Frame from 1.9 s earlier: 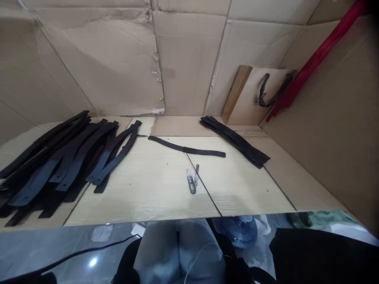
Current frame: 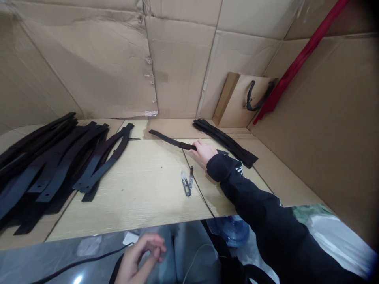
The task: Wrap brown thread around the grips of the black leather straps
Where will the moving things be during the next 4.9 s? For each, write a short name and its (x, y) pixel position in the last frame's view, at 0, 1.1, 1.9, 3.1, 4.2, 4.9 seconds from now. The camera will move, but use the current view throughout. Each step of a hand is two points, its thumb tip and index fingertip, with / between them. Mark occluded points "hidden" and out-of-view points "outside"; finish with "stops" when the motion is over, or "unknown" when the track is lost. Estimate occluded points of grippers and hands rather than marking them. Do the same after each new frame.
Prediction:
black leather strap with brown-wrapped grip: (187, 146) (199, 211) (190, 226) (189, 229) (184, 222) (179, 223)
brown thread: (197, 186) (197, 230) hidden hidden (175, 232) hidden
left hand: (159, 246)/(162, 246) (186, 224)/(192, 245) (190, 230)/(186, 223) (186, 228)/(183, 213) (177, 224)/(171, 235) (183, 218)/(174, 212)
right hand: (190, 150)/(193, 147) (219, 230)/(222, 198) (191, 246)/(184, 233) (179, 265)/(182, 235) (191, 216)/(181, 210) (176, 230)/(172, 230)

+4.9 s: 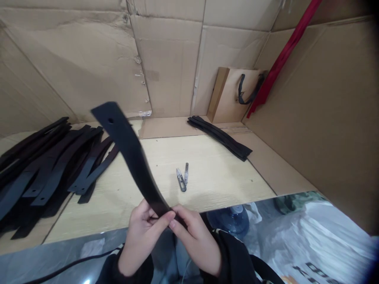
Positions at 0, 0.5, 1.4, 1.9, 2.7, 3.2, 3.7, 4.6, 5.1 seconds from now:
black leather strap with brown-wrapped grip: (175, 219) (175, 216) (171, 217) (174, 218) (172, 225) (173, 211) (169, 217) (177, 209) (181, 224)
left hand: (173, 211)/(166, 206) (169, 212)/(171, 193) (161, 214)/(166, 191) (167, 208)/(163, 212) (169, 230)/(171, 212) (171, 213)/(162, 202) (167, 204)/(168, 193) (169, 206)/(165, 216) (174, 214)/(181, 206)
right hand: (166, 222)/(163, 223) (164, 230)/(170, 212) (164, 232)/(165, 205) (171, 219)/(164, 218) (176, 218)/(165, 226) (167, 223)/(167, 204) (169, 227)/(158, 221) (179, 215)/(174, 217) (185, 223)/(177, 233)

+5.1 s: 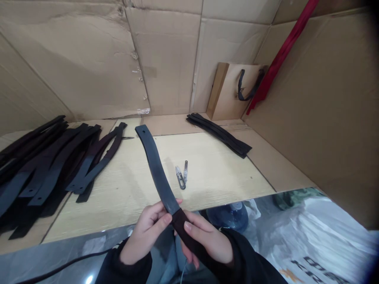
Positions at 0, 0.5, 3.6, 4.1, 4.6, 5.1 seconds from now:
black leather strap with brown-wrapped grip: (179, 222) (180, 225) hidden (155, 223) (158, 224) (175, 226)
brown thread: hidden hidden (247, 221) (219, 220) (196, 221) (201, 218)
left hand: (173, 212)/(180, 204) (173, 221)/(179, 211) unknown
right hand: (184, 221)/(176, 231) (184, 223)/(175, 237) (290, 190)/(283, 189) (243, 178)/(240, 171) (249, 187)/(244, 185) (191, 278)/(184, 225)

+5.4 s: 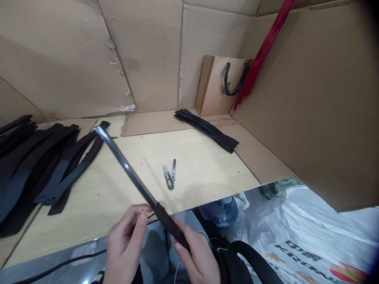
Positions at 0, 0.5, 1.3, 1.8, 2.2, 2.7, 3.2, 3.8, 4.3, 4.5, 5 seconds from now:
black leather strap with brown-wrapped grip: (166, 220) (161, 223) (161, 231) (160, 201) (152, 141) (147, 144) (146, 148) (145, 147) (138, 145) (138, 145) (141, 145)
brown thread: (151, 215) (131, 225) (150, 234) (150, 235) (149, 187) (148, 177) (147, 179) (145, 175) stops
left hand: (147, 215)/(149, 218) (143, 215)/(139, 219) (148, 219)/(146, 226) (145, 191)/(145, 185) (143, 132)/(141, 129) (145, 136)/(143, 136) (143, 137)/(139, 141) (139, 144)/(145, 140) (131, 142)/(140, 133) (131, 144)/(140, 134) (134, 145)/(141, 130)
right hand: (174, 244)/(167, 223) (175, 244)/(160, 250) (163, 243)/(159, 224) (163, 208)/(150, 210) (148, 134)/(144, 142) (145, 139)/(143, 146) (145, 139)/(142, 148) (146, 141)/(140, 149) (140, 146)/(140, 152) (143, 143)/(137, 151) (140, 152)/(138, 140)

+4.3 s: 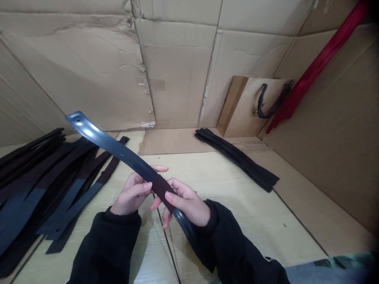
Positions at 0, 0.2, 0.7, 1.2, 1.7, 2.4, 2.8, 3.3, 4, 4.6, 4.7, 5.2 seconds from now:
black leather strap with brown-wrapped grip: (161, 187) (162, 187) (166, 188) (165, 185) (163, 185) (161, 184) (162, 189) (161, 191) (160, 188) (156, 194) (157, 193) (152, 196)
brown thread: (168, 243) (168, 244) (166, 241) (165, 239) (164, 240) (165, 239) (165, 240) (165, 246) (165, 245) (168, 254) (168, 254) (169, 257)
left hand: (154, 182)/(164, 167) (154, 186)/(165, 170) (156, 187)/(166, 166) (161, 183)/(157, 173) (154, 173)/(162, 166) (154, 175)/(155, 162) (156, 181)/(154, 170) (152, 177)/(162, 165) (151, 180)/(162, 166) (146, 183)/(156, 173) (147, 180)/(158, 168) (140, 187)/(142, 176)
right hand: (165, 192)/(162, 193) (169, 188)/(159, 192) (164, 201)/(162, 178) (162, 195)/(158, 181) (167, 185)/(162, 192) (165, 187)/(161, 192) (159, 202)/(158, 189) (167, 196)/(156, 199) (166, 192)/(155, 196) (162, 201)/(151, 199) (166, 197)/(153, 199) (152, 221)/(144, 200)

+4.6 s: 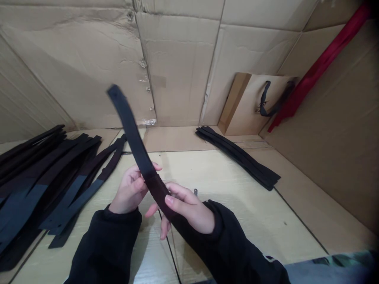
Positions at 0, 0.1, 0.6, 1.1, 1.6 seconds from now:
black leather strap with brown-wrapped grip: (158, 190) (159, 189) (154, 193) (155, 190) (174, 212)
brown thread: (170, 249) (170, 249) (171, 252) (166, 245) (171, 267)
left hand: (147, 180)/(157, 170) (148, 177)/(160, 164) (142, 183)/(144, 172) (141, 183)/(146, 170) (171, 205)/(167, 201)
right hand: (164, 198)/(153, 196) (168, 194)/(155, 196) (154, 217)/(146, 197) (170, 191)/(149, 200) (183, 225)/(177, 223)

